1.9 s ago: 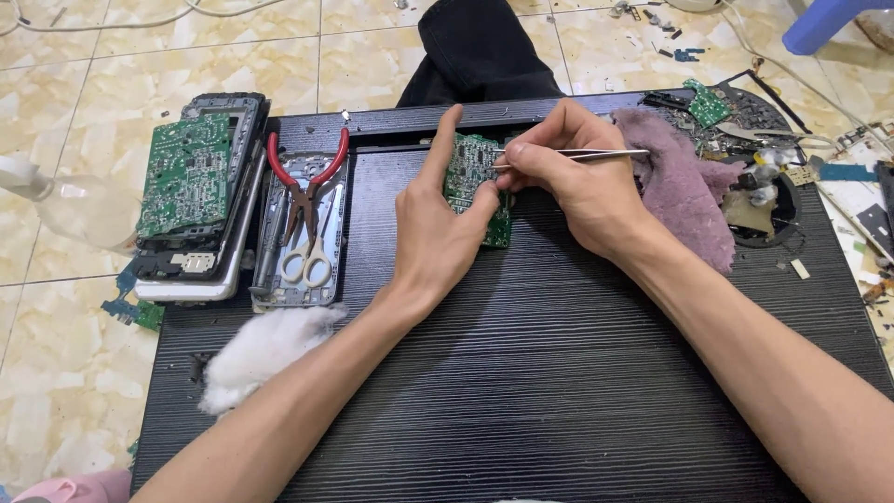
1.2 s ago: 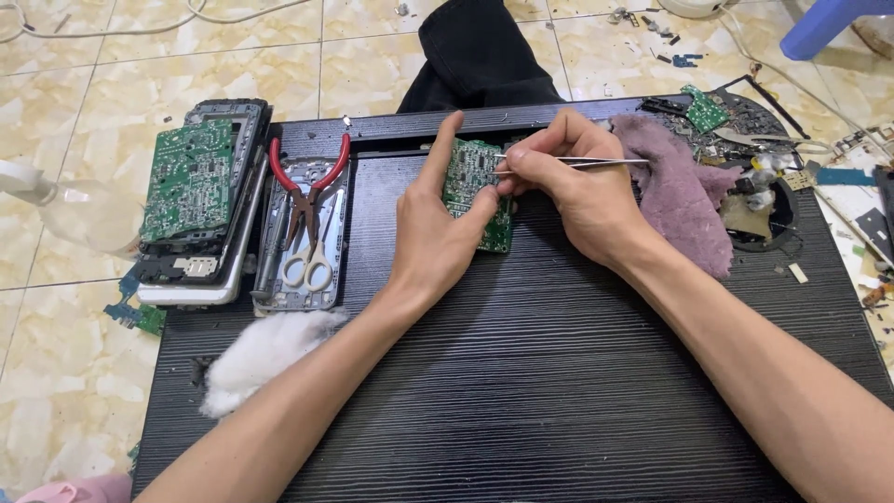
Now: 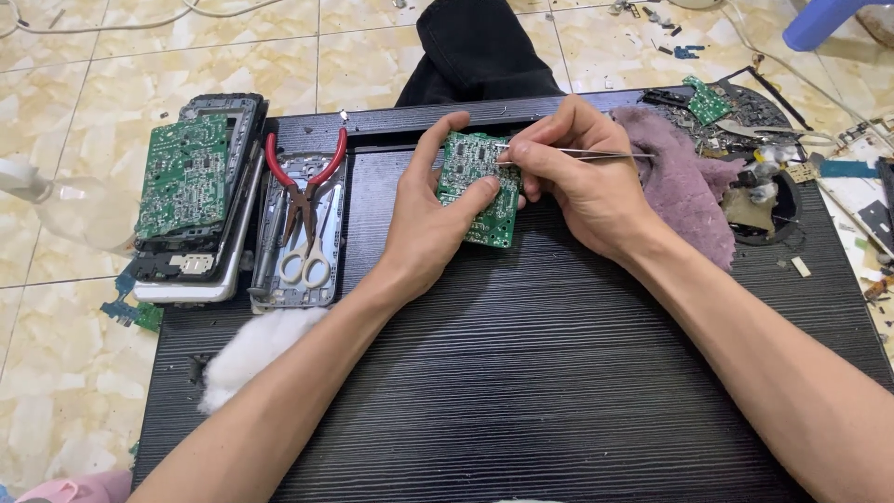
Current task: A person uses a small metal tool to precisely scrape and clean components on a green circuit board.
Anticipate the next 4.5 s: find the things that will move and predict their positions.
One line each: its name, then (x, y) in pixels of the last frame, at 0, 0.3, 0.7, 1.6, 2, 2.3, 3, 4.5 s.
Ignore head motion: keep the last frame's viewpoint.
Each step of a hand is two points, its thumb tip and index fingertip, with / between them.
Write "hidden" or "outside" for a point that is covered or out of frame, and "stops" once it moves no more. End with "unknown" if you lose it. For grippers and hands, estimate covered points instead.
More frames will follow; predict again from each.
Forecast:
metal tweezers: (577, 155) (576, 156) (577, 150) (579, 144) (569, 155) (557, 174) (563, 169) (580, 147)
left hand: (498, 187)/(471, 113) (497, 188)/(470, 111) (491, 183)/(465, 126) (493, 177)/(474, 136) (493, 174)/(473, 138) (491, 173)/(471, 137) (494, 176)/(475, 139) (493, 180)/(466, 133)
right hand: (514, 142)/(536, 143) (515, 141)/(535, 143) (520, 135)/(539, 136) (522, 133)/(539, 129) (502, 151)/(527, 145) (494, 162)/(512, 160) (501, 162)/(522, 160) (529, 150)/(548, 142)

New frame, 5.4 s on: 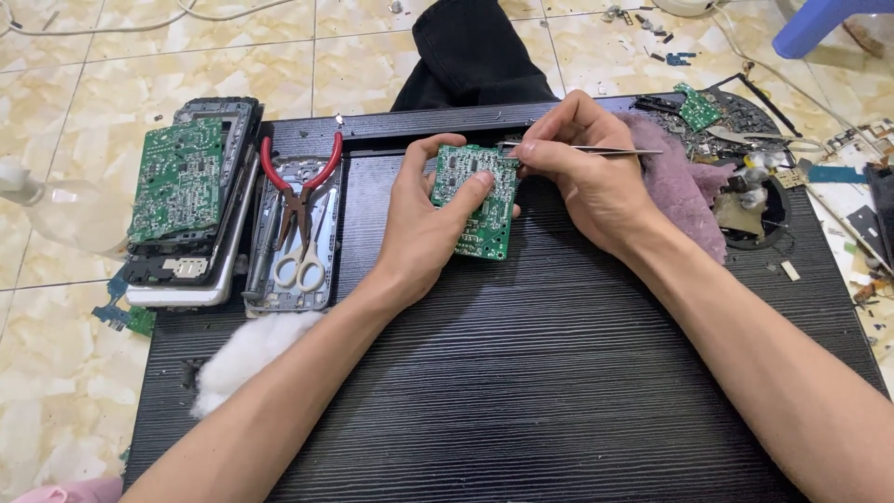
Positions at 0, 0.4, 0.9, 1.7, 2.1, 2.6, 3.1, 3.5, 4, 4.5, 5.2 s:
right hand: (529, 150)/(544, 138) (538, 136)/(551, 129) (534, 142)/(549, 128) (533, 141)/(552, 133) (535, 140)/(553, 132) (535, 141)/(550, 134) (531, 147)/(547, 138) (537, 139)/(552, 130) (527, 132)/(550, 132) (535, 139)/(551, 132) (535, 141)/(551, 132)

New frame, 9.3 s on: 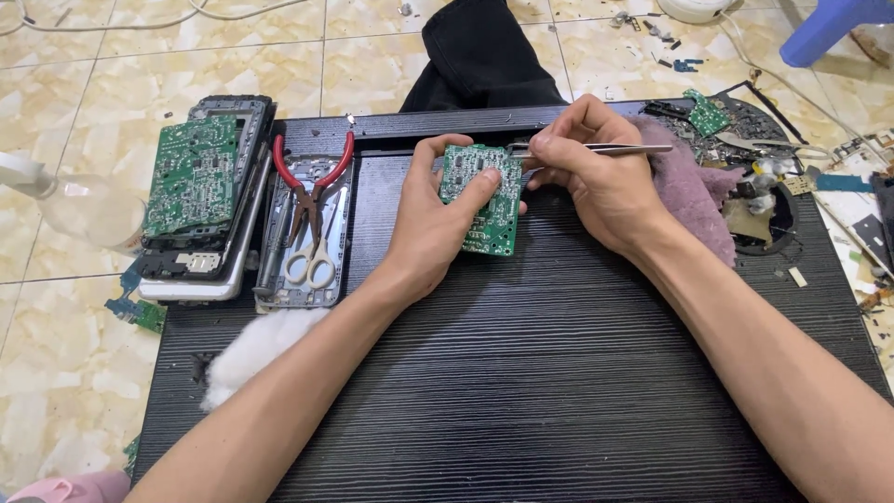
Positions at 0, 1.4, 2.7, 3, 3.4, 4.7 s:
left hand: (494, 176)/(472, 141) (495, 178)/(472, 139) (490, 175)/(470, 140) (492, 176)/(468, 141) (467, 162)/(455, 130) (488, 177)/(469, 141)
right hand: (536, 136)/(555, 137) (542, 129)/(558, 132) (535, 136)/(553, 137) (530, 137)/(550, 139) (522, 147)/(544, 142) (520, 163)/(531, 146)

